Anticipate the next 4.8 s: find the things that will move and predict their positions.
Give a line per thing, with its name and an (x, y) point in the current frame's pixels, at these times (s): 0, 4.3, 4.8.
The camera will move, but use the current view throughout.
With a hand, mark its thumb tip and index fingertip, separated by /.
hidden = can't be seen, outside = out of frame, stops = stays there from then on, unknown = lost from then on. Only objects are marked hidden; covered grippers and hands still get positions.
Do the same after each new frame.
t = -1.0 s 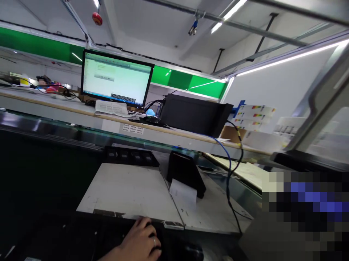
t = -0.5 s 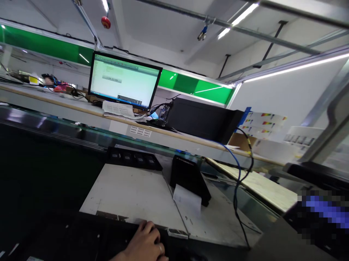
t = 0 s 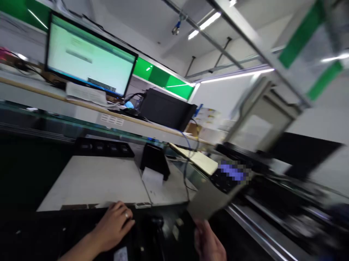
left hand: (133, 222)/(132, 223) (95, 221)/(97, 226) (96, 221)/(96, 226)

